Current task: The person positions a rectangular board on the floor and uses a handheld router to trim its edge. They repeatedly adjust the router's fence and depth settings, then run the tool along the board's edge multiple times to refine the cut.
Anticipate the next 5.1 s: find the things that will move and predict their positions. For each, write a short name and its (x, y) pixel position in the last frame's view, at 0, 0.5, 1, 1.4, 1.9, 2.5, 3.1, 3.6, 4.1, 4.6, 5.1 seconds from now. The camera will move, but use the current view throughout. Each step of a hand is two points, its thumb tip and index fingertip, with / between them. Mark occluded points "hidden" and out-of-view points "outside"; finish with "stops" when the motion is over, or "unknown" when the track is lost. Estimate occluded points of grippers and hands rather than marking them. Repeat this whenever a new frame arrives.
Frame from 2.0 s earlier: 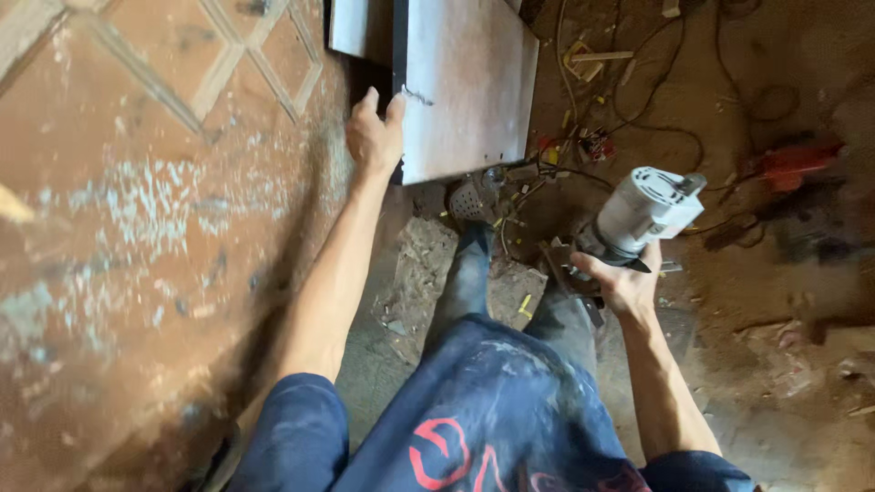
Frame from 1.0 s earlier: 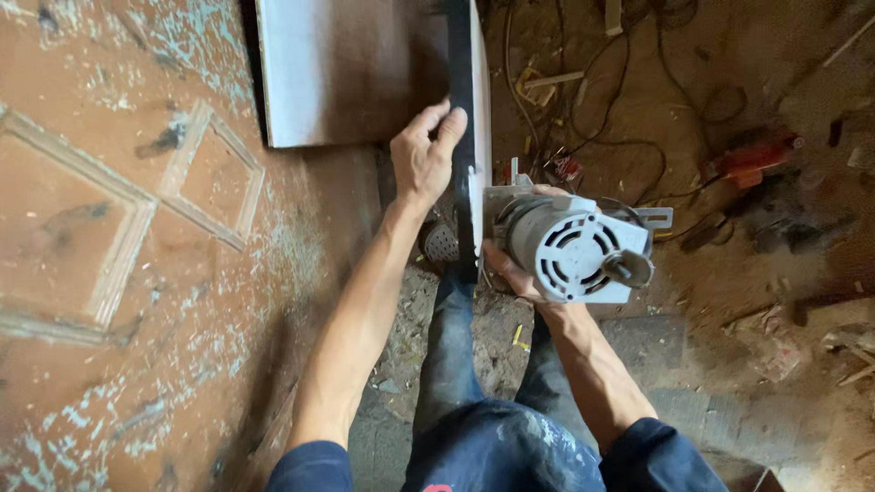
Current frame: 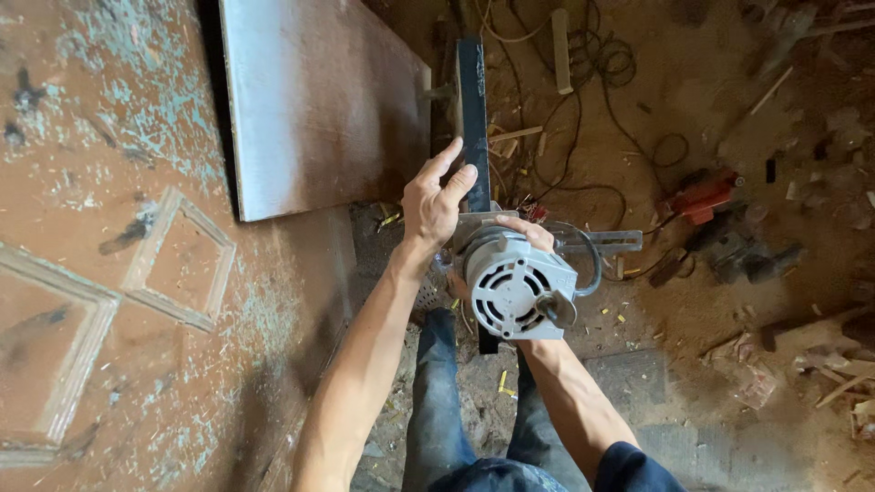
grey handheld trim router: (513, 276) (528, 252) (532, 235) (535, 235) (557, 241) (634, 254) (628, 261) (624, 260) (631, 262) (635, 259) (630, 281)
rectangular board with black edge: (472, 171) (490, 161) (486, 139) (487, 141) (500, 145) (489, 162) (500, 165) (489, 169) (461, 175) (466, 180) (535, 456)
left hand: (473, 167)/(458, 138) (481, 283)/(490, 279) (522, 289)/(500, 270) (518, 296)/(500, 257) (519, 290)/(499, 241) (477, 263)/(443, 203) (445, 215)/(421, 206) (408, 212)/(394, 207) (374, 230)/(356, 212) (374, 216)/(332, 209) (490, 319)/(495, 307)
right hand: (476, 249)/(519, 209) (477, 246)/(515, 206) (478, 245)/(513, 203) (479, 245)/(512, 203) (484, 242)/(518, 200) (560, 257)/(602, 224) (562, 269)/(586, 254) (564, 272)/(572, 267) (568, 278)/(579, 273) (574, 290)/(604, 257) (598, 331)/(600, 287)

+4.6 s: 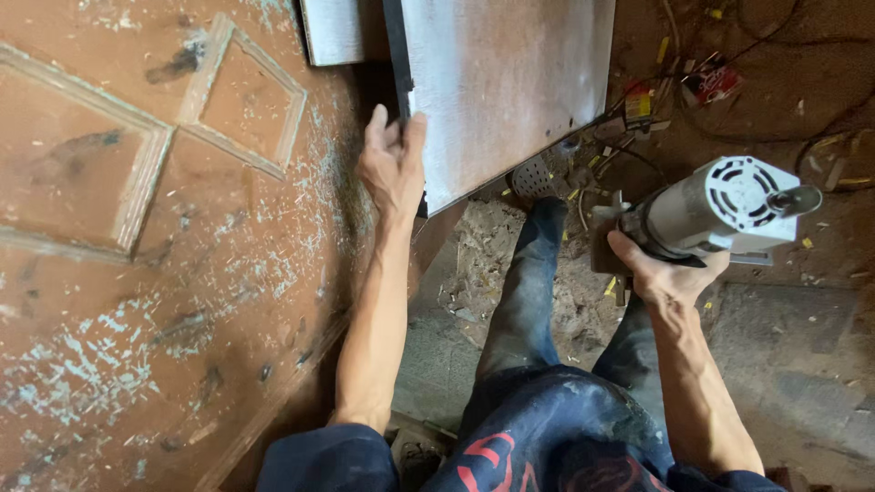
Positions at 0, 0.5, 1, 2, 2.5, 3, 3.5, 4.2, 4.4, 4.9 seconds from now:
grey handheld trim router: (704, 216) (685, 239) (648, 380) (660, 464) (664, 466) (623, 426) (633, 388) (638, 390) (641, 393) (634, 386)
rectangular board with black edge: (499, 82) (485, 417) stops
left hand: (413, 122)/(377, 110) (504, 247)/(509, 234) (688, 315)/(696, 275) outside outside/(670, 444) (598, 479)/(616, 405) (598, 441)/(606, 373) (598, 433)/(611, 357) (596, 431)/(610, 351) (597, 427)/(600, 352)
right hand: (616, 239)/(664, 208) (626, 287)/(647, 241) (614, 452)/(629, 369) (687, 399)/(627, 373) (781, 458)/(732, 438) (678, 473)/(672, 441) (691, 436)/(716, 431) (713, 443)/(714, 434) (712, 450)/(715, 445) (716, 440)/(716, 438)

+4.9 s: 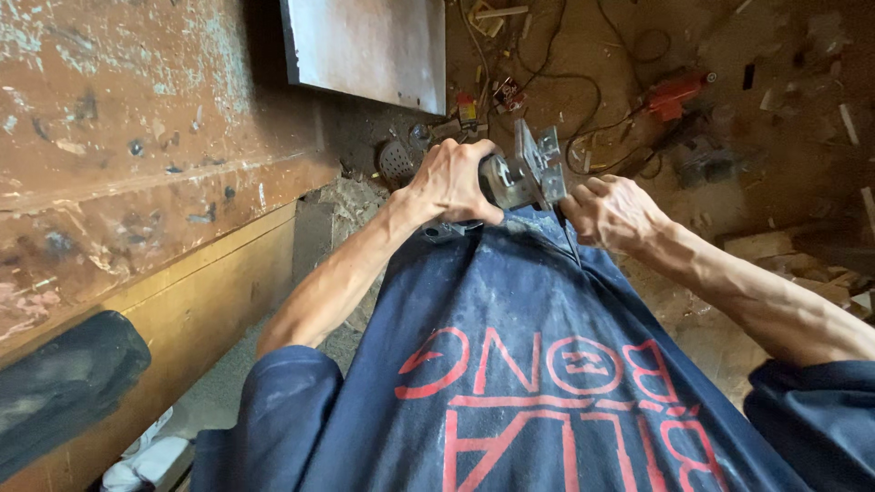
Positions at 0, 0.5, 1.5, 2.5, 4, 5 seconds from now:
grey handheld trim router: (513, 178) (504, 177) (537, 139) (527, 144) (541, 146) (544, 145)
left hand: (493, 214)/(483, 157) (498, 209)/(493, 147) (553, 183)/(519, 111) (551, 183)/(514, 116) (576, 190)/(533, 110) (575, 188)/(554, 131)
right hand: (582, 212)/(580, 207) (583, 213)/(566, 202) (633, 165)/(628, 148) (629, 162)/(625, 144) (638, 174)/(626, 154) (639, 174)/(634, 156)

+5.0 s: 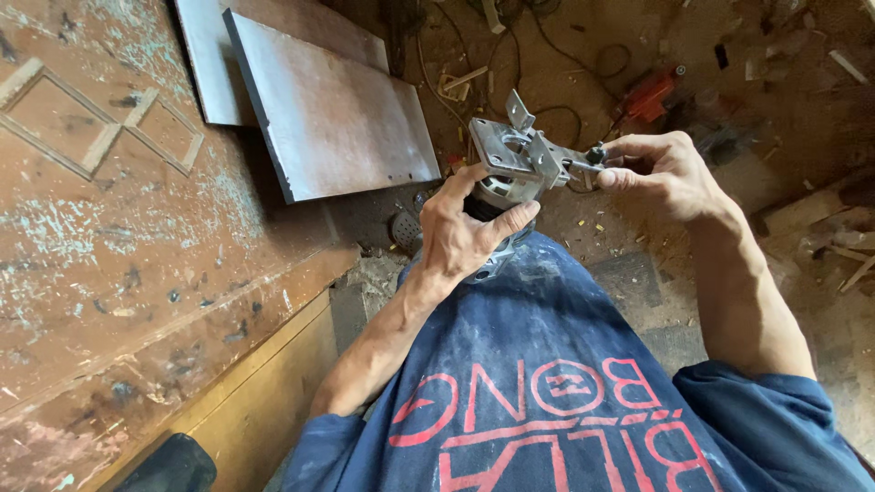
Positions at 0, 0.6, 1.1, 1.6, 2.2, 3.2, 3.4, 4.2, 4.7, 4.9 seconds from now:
grey handheld trim router: (503, 178) (506, 174) (508, 169) (509, 158) (510, 161) (513, 163) (512, 162) (507, 196) (547, 102) (616, 70)
left hand: (533, 210)/(502, 166) (534, 209)/(504, 165) (534, 205)/(505, 165) (536, 198)/(507, 155) (536, 196)/(504, 156) (540, 197)/(511, 157) (539, 198)/(503, 147) (516, 231)/(479, 174) (581, 141)/(545, 90) (652, 118)/(629, 47)
right hand: (601, 181)/(597, 165) (602, 181)/(600, 162) (601, 179)/(600, 157) (613, 165)/(613, 141) (616, 168)/(616, 136) (619, 171)/(617, 138) (625, 169)/(614, 121) (582, 198)/(582, 198) (697, 42)/(709, 59) (799, 45)/(805, 66)

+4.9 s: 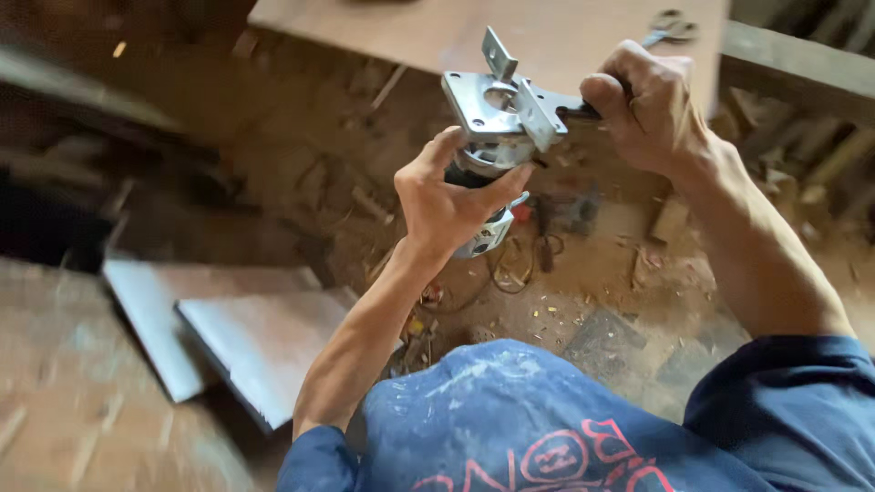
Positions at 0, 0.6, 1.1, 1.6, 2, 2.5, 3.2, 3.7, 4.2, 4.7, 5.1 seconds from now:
grey handheld trim router: (488, 148) (507, 142) (483, 177) (439, 272) (413, 301) (372, 327) (333, 311) (282, 273) (283, 287) (285, 285) (266, 284)
rectangular board with black edge: (271, 348) (271, 348) (271, 348) (271, 348) (271, 348) (271, 348) (271, 348) (167, 300) (215, 280) (209, 274) (220, 273)
left hand: (523, 167)/(485, 132) (536, 159)/(509, 115) (511, 203)/(472, 147) (439, 297)/(408, 261) (434, 333)/(433, 320) (349, 260)/(329, 266) (291, 291)/(280, 299) (293, 355)/(281, 346) (319, 342)/(282, 329) (312, 335)/(279, 320) (310, 330)/(276, 319)
right hand: (589, 85)/(608, 91) (639, 94)/(662, 107) (594, 158)/(619, 165) (502, 258)/(500, 262) (432, 238)/(421, 273) (390, 364)/(363, 324) (340, 358)/(332, 309) (287, 323)/(269, 303) (279, 311)/(257, 312) (278, 308)/(263, 304) (258, 307)/(246, 304)

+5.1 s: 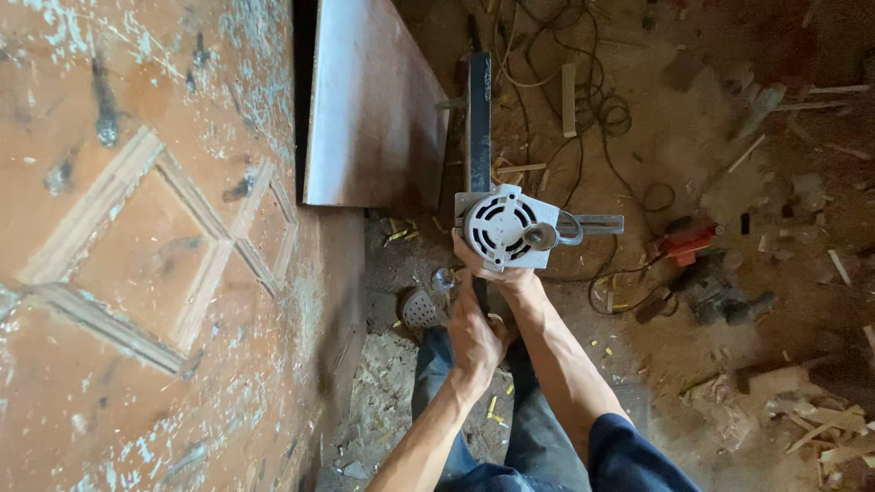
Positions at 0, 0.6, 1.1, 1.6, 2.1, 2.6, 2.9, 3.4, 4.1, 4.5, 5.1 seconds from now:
grey handheld trim router: (503, 230) (504, 224) (502, 218) (503, 206) (508, 192) (505, 185) (565, 227) (570, 269) (562, 251) (569, 259) (566, 262)
rectangular board with black edge: (479, 178) (473, 178) (468, 176) (468, 173) (472, 160) (464, 169) (436, 187) (443, 202) (451, 198) (464, 188) (471, 186)
left hand: (503, 315)/(472, 270) (502, 320)/(467, 266) (494, 316)/(464, 267) (492, 320)/(461, 269) (492, 316)/(463, 267) (482, 316)/(455, 271) (448, 312)/(423, 272) (412, 307)/(388, 278) (393, 244)/(376, 244) (390, 218)/(375, 208) (376, 204)/(381, 218)
right hand: (462, 239)/(460, 231) (464, 233)/(458, 229) (470, 224)/(454, 219) (458, 220)/(481, 192) (462, 212)/(478, 191) (462, 210)/(456, 202) (505, 246)/(506, 235) (524, 287)/(520, 282) (514, 283)/(543, 245) (523, 286)/(528, 274) (519, 289)/(553, 252)

